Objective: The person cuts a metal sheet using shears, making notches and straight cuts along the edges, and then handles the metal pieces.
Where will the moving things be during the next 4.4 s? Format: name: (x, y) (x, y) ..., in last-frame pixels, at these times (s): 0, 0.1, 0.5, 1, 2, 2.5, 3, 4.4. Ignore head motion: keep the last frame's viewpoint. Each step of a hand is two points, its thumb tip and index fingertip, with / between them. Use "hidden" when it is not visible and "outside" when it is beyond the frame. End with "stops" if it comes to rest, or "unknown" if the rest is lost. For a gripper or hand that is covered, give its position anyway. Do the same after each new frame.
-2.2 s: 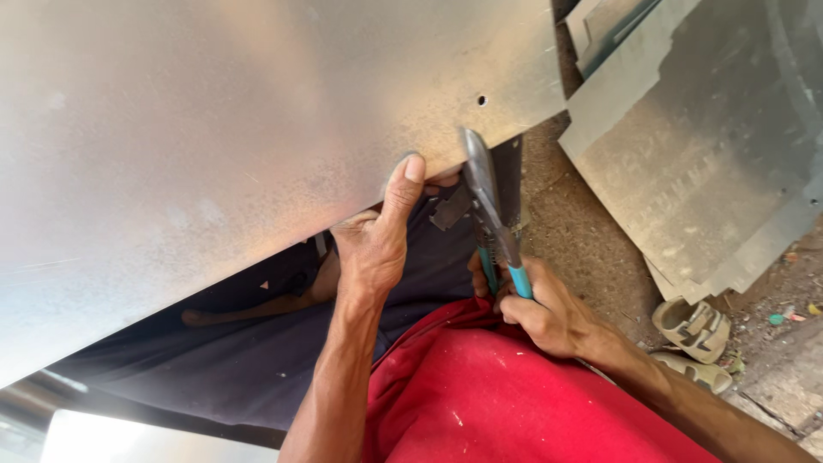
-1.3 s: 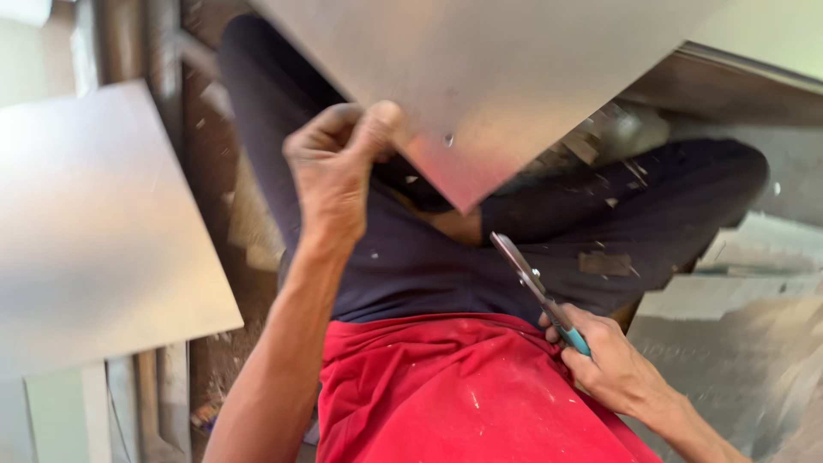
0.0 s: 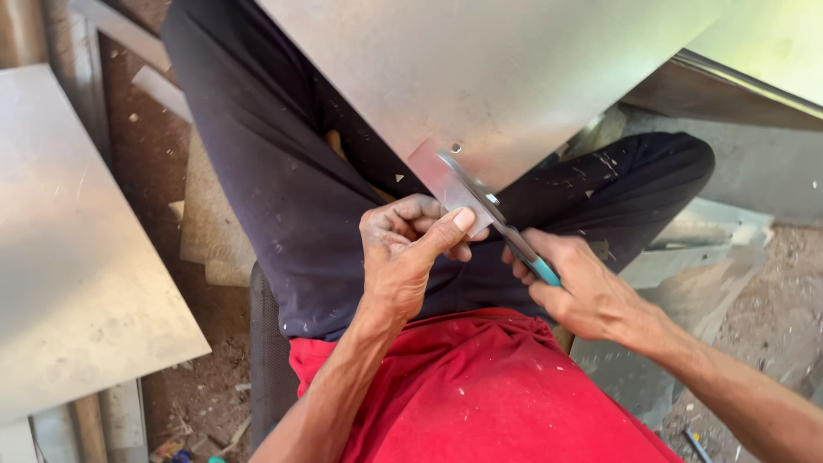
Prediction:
teal-handled metal shears: (499, 221) (506, 218) (535, 213) (579, 247) (455, 193) (647, 269) (783, 269) (589, 222)
large metal sheet with embossed ring: (476, 64) (481, 62) (509, 50) (450, 54) (394, 79) (537, 47) (670, 81) (523, 81)
rectangular metal offcut strip: (444, 188) (457, 184) (470, 204) (395, 187) hidden hidden hidden hidden
left hand: (461, 213)/(460, 222) (476, 218)/(476, 224) (480, 227)/(473, 229) (489, 193)/(458, 205) (305, 167)/(312, 174) (614, 197)/(611, 188) (701, 214)/(695, 208) (531, 178)/(526, 180)
right hand: (532, 281)/(521, 268) (543, 279)/(536, 268) (561, 266)/(553, 256) (582, 290)/(567, 282) (519, 222)/(515, 210) (566, 345)/(539, 301) (608, 328)/(599, 281) (593, 269)/(585, 264)

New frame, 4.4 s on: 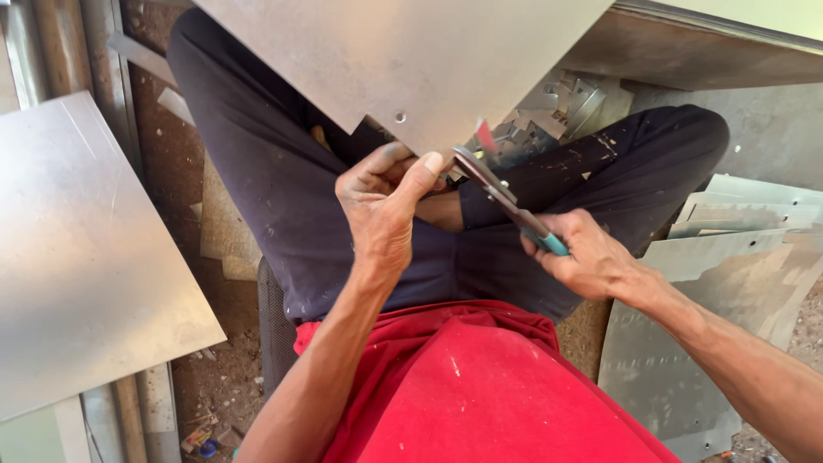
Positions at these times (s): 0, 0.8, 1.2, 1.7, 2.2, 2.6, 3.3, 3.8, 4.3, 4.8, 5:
teal-handled metal shears: (508, 203) (501, 285) (545, 305) (545, 305) (545, 305) (545, 305) (545, 305) (545, 305) (545, 305) (545, 305) (542, 296)
large metal sheet with embossed ring: (411, 58) outside outside outside outside outside (629, 18) (634, 36) (642, 47) (642, 44) (610, 76)
small dark metal marking gauge: hidden hidden hidden hidden hidden outside (777, 227) (820, 213) (751, 217) hidden hidden
left hand: (434, 159)/(431, 162) (258, 57)/(295, 68) (513, 152)/(527, 125) outside (458, 135)/(454, 134) (510, 156)/(487, 191) (645, 163)/(753, 151) (677, 165)/(758, 143) (684, 186)/(758, 158) (717, 255)/(705, 225) (724, 180)/(697, 169)
right hand: (542, 257)/(536, 253) (530, 308)/(526, 291) (443, 235)/(423, 203) (599, 253)/(595, 247) (711, 303)/(708, 300) outside (774, 236)/(782, 229) (816, 216)/(801, 208) (739, 228)/(738, 222) (622, 309)/(643, 278) (581, 339)/(587, 320)

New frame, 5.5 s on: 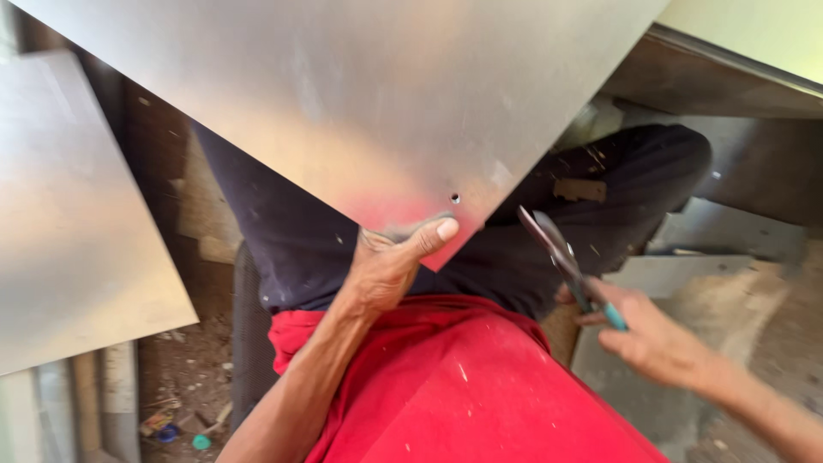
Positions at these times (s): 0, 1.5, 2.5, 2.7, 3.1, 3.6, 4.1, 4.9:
teal-handled metal shears: (568, 268) (567, 262) (596, 221) (588, 216) (525, 279) (526, 238) stops
large metal sheet with embossed ring: (373, 90) (537, 62) (503, 54) (496, 42) outside outside outside outside
rectangular metal offcut strip: hidden hidden (716, 141) (716, 141) (682, 116) hidden hidden hidden
left hand: (446, 225)/(445, 211) (615, 175)/(609, 182) (571, 198)/(565, 194) (573, 202)/(565, 193) (615, 130)/(601, 121) (595, 154)/(582, 126) (351, 126)/(359, 84) outside
right hand: (603, 335)/(570, 295) (553, 331)/(535, 278) (580, 287)/(551, 243) (574, 266)/(549, 252) (530, 337)/(528, 335) (563, 247)/(546, 234) (556, 134)/(527, 142) outside/(761, 4)

